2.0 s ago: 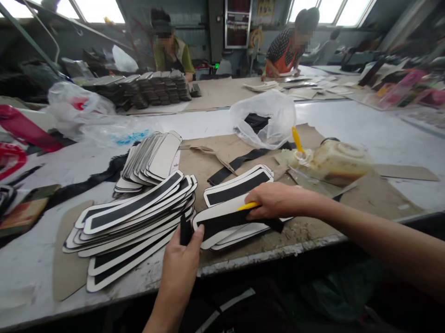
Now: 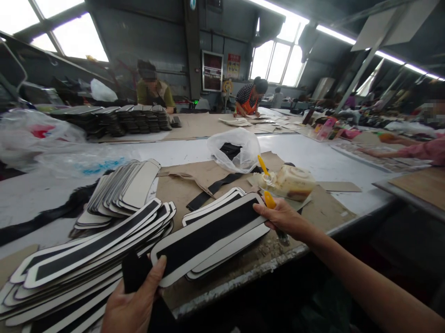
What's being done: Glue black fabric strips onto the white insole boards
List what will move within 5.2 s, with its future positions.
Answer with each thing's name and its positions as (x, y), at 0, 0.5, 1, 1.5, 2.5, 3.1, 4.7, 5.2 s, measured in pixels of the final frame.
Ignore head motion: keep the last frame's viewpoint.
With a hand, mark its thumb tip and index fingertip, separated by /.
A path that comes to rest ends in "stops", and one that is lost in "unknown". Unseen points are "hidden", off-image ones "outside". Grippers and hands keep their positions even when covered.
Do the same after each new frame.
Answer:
yellow-handled glue brush: (273, 209) (272, 214) (270, 215) (270, 216) (264, 217) (221, 199) (295, 175) (276, 164)
white insole board with black strip: (210, 237) (225, 230) (214, 238) (211, 243) (218, 235) (162, 231) (117, 236) (117, 236)
bunch of black fabric strips: hidden (131, 277) (141, 268) (143, 267) (132, 274) (18, 290) hidden hidden
right hand: (252, 206)/(264, 213) (254, 207)/(262, 215) (251, 211)/(261, 219) (251, 213)/(264, 225) (250, 208)/(260, 222) (200, 187)/(211, 202) (291, 166)/(288, 175) (268, 163)/(271, 166)

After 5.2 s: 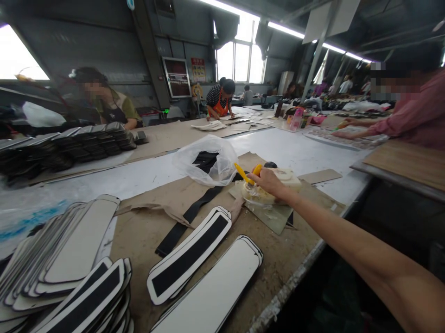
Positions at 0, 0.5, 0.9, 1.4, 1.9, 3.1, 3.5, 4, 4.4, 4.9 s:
yellow-handled glue brush: (256, 173) (267, 177) (231, 296) outside (216, 326) (283, 299) outside outside outside (188, 329)
right hand: (246, 173)/(251, 176) (260, 174)/(262, 177) (228, 279)/(228, 285) (190, 323)/(195, 327) (204, 317)/(212, 314) (264, 293)/(263, 298) outside outside outside outside

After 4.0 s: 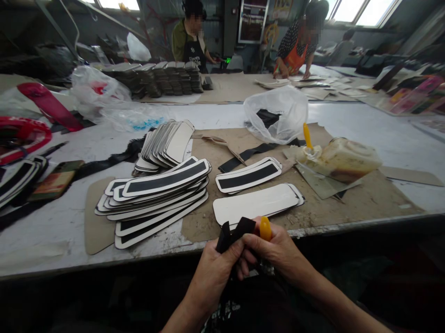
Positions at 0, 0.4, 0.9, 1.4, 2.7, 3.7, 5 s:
yellow-handled glue brush: (266, 237) (287, 232) (251, 199) (228, 202) (286, 187) (285, 188) (334, 183)
white insole board: (255, 203) (255, 203) (255, 203) (255, 203) (255, 203) (255, 203) (267, 182)
bunch of black fabric strips: (225, 240) (249, 268) (202, 216) (202, 213) (203, 213) (203, 211) (205, 183)
black fabric strip: (244, 229) (281, 214) (247, 210) (249, 212) (248, 207) (243, 207) (268, 182)
left hand: (245, 237)/(252, 254) (267, 262)/(266, 279) (219, 212)/(214, 215) (218, 210)/(215, 214) (223, 208)/(212, 210) (223, 207)/(210, 207) (221, 183)/(219, 193)
right hand: (246, 232)/(249, 239) (281, 205)/(279, 214) (242, 204)/(251, 210) (224, 208)/(230, 209) (280, 190)/(285, 191) (279, 192)/(284, 192) (312, 171)/(313, 179)

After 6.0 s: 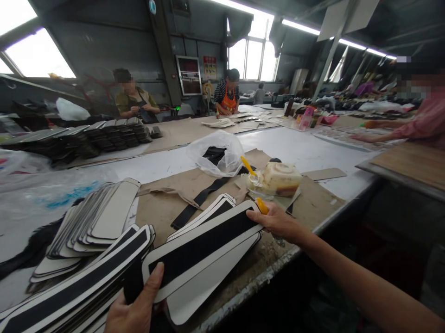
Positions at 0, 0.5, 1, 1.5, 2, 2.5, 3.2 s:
yellow-handled glue brush: (265, 211) (265, 208) (264, 214) (267, 222) (261, 222) (258, 221) (262, 263)
white insole board: (203, 248) (206, 251) (203, 258) (209, 257) (195, 269) (198, 265) (198, 275)
bunch of black fabric strips: (133, 282) (134, 286) (130, 297) (126, 309) (111, 317) (118, 314) (141, 313)
black fabric strip: (203, 248) (205, 251) (202, 257) (213, 253) (197, 267) (201, 262) (200, 273)
right hand: (245, 213)/(253, 217) (248, 211)/(258, 220) (248, 214)/(259, 224) (246, 226)/(259, 231) (242, 227)/(250, 234) (240, 226)/(252, 232) (241, 252)/(228, 242)

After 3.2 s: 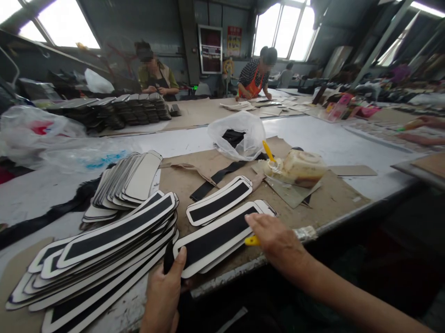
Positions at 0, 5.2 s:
yellow-handled glue brush: (278, 239) (335, 180)
white insole board: (218, 238) (138, 216)
bunch of black fabric strips: (169, 258) (179, 257)
black fabric strip: (218, 238) (138, 216)
left hand: (187, 250)/(185, 250) (197, 254)/(191, 254)
right hand: (258, 226)/(246, 216) (337, 165)/(325, 177)

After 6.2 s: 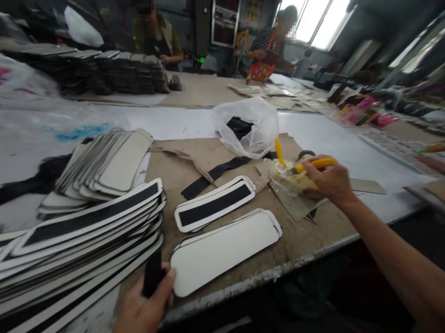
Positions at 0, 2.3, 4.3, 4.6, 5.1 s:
yellow-handled glue brush: (309, 166) (322, 257) outside (286, 317) (332, 276)
bunch of black fabric strips: (154, 274) (147, 279) outside outside outside
black fabric strip: hidden hidden (262, 311) (255, 286) (311, 263)
left hand: (174, 269)/(168, 273) (180, 255)/(176, 248) outside (258, 327)/outside (189, 319)/(182, 332)
right hand: (307, 165)/(306, 166) (312, 257)/(305, 255) outside/(281, 332) (264, 291)/(269, 295) (308, 253)/(308, 246)

